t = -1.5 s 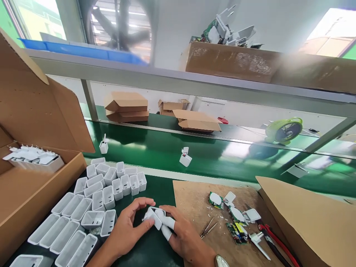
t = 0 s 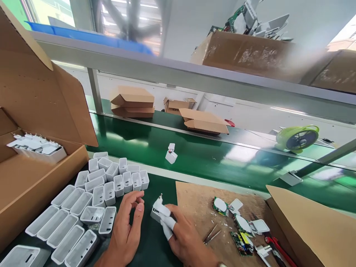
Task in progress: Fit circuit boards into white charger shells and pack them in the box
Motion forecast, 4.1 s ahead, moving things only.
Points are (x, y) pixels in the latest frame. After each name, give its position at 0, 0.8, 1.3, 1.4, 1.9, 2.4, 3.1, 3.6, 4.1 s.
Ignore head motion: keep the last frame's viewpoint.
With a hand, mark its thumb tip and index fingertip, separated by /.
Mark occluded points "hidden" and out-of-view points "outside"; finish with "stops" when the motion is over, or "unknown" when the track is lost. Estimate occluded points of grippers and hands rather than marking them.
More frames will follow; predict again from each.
white charger shell: (159, 212) (164, 215) (167, 214) (166, 215) (172, 189) (174, 186) stops
white charger shell: (107, 221) (107, 221) (107, 221) (107, 221) (107, 221) (107, 221) (107, 221) (124, 217) (154, 218)
circuit board with plug cap: (221, 206) (221, 206) (221, 206) (221, 206) (223, 210) (231, 213) (219, 203) (172, 219) (171, 226)
left hand: (139, 202)/(143, 194) (162, 229)/(157, 204) (164, 227)/(161, 200) (162, 225)/(161, 195) (173, 198)/(170, 170) (173, 191)/(177, 186) (158, 183)/(162, 173) (127, 225)/(124, 233) (153, 232)/(154, 196)
right hand: (170, 222)/(156, 209) (172, 215)/(159, 211) (173, 221)/(166, 209) (166, 226)/(167, 210) (229, 220)/(218, 206) (182, 195)/(171, 185) (221, 210)/(212, 197) (175, 232)/(169, 214) (183, 239)/(173, 215)

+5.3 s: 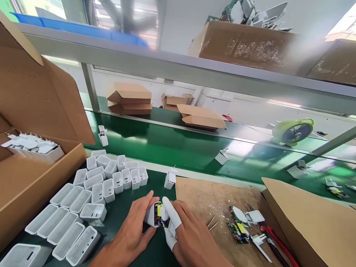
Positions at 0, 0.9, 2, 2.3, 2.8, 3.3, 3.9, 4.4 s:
white charger shell: (151, 214) (160, 216) (161, 209) (162, 208) (163, 209) (164, 220) (163, 204) (165, 177)
left hand: (151, 221)/(152, 193) (150, 220)/(155, 205) (146, 195)/(149, 191) (143, 196)/(148, 192) (151, 202)/(155, 198) (164, 225)/(157, 200) (159, 210)/(158, 186) (163, 185)/(161, 167)
right hand: (181, 233)/(166, 230) (164, 224)/(158, 209) (170, 219)/(158, 206) (172, 222)/(159, 210) (170, 218)/(160, 204) (172, 213)/(160, 212) (177, 205)/(174, 189) (171, 185)/(172, 168)

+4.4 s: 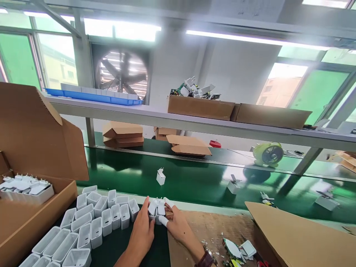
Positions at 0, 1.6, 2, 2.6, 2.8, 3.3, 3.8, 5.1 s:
white charger shell: hidden outside outside (134, 248) (135, 245) (134, 251) (133, 244) (134, 249)
circuit board with plug cap: (232, 249) (227, 247) (189, 238) (153, 240) (149, 233) (152, 235) (147, 242) (143, 247)
left hand: (150, 218)/(148, 198) outside outside (131, 266)/(137, 227) (131, 263)/(133, 220) outside/(136, 229) (134, 255)/(138, 229) (129, 255)/(139, 230)
right hand: (158, 217)/(159, 198) (230, 248)/(231, 249) (178, 232)/(177, 230) (162, 252)/(152, 225) (158, 244)/(151, 216) (161, 251)/(159, 217) (158, 257)/(155, 222) (155, 259)/(146, 227)

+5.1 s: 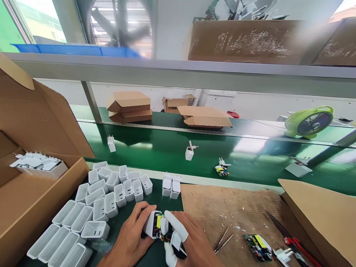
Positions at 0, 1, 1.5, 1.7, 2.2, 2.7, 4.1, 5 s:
white charger shell: (152, 225) (156, 230) (158, 231) (159, 231) (162, 232) (162, 233) (163, 220) (165, 227)
circuit board with plug cap: (222, 171) (222, 171) (223, 184) (255, 227) (253, 224) stops
left hand: (148, 228)/(156, 208) (155, 238)/(163, 214) unknown
right hand: (175, 239)/(164, 211) (191, 200)/(190, 182) (217, 189)/(217, 183) (252, 229)/(243, 209) (167, 257)/(161, 226) (169, 247)/(159, 224) (176, 236)/(161, 223) (170, 223)/(163, 218)

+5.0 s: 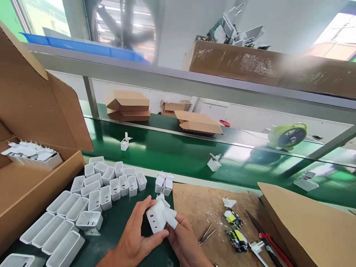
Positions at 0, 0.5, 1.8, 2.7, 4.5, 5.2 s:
white charger shell: (167, 185) (167, 185) (174, 189) (170, 197) (169, 200) (169, 200)
white charger shell: (160, 183) (160, 183) (166, 188) (162, 194) (160, 198) (160, 198)
white charger shell: (157, 218) (157, 219) (158, 185) (153, 192) (152, 196) (152, 196)
white charger shell: (66, 250) (66, 250) hidden hidden (130, 245) (140, 229)
circuit board with plug cap: (233, 220) (233, 220) (233, 220) (233, 220) (181, 250) (158, 259)
left hand: (160, 229)/(151, 198) (163, 237)/(154, 202) (156, 191)/(165, 184) (154, 197)/(159, 191) (128, 261)/outside (131, 249)/(143, 208)
right hand: (162, 214)/(155, 210) (164, 216)/(156, 213) (176, 191)/(170, 184) (172, 204)/(168, 196) (184, 260)/(176, 243) outside/(150, 241)

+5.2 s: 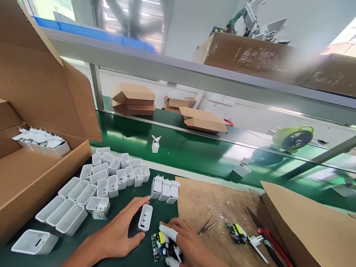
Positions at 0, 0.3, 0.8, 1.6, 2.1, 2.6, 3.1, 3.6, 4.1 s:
white charger shell: (145, 217) (147, 216) (148, 223) (146, 221) (148, 223) (150, 219) (153, 218) stops
circuit board with plug cap: (161, 245) (165, 231) (159, 226) (157, 223) (152, 221) hidden hidden hidden hidden
left hand: (137, 235)/(149, 199) (143, 235)/(150, 196) (142, 231)/(150, 198) (143, 229)/(149, 196) (145, 235)/(151, 199) (142, 226)/(152, 202) (141, 227)/(152, 219) (155, 205)/(147, 211) (136, 192)/(140, 200)
right hand: (173, 261)/(155, 229) (170, 249)/(167, 217) (171, 242)/(163, 211) (167, 236)/(158, 201) (155, 237)/(152, 217) (157, 229)/(150, 213) (164, 235)/(151, 216) (164, 233)/(154, 231) (163, 230)/(149, 213)

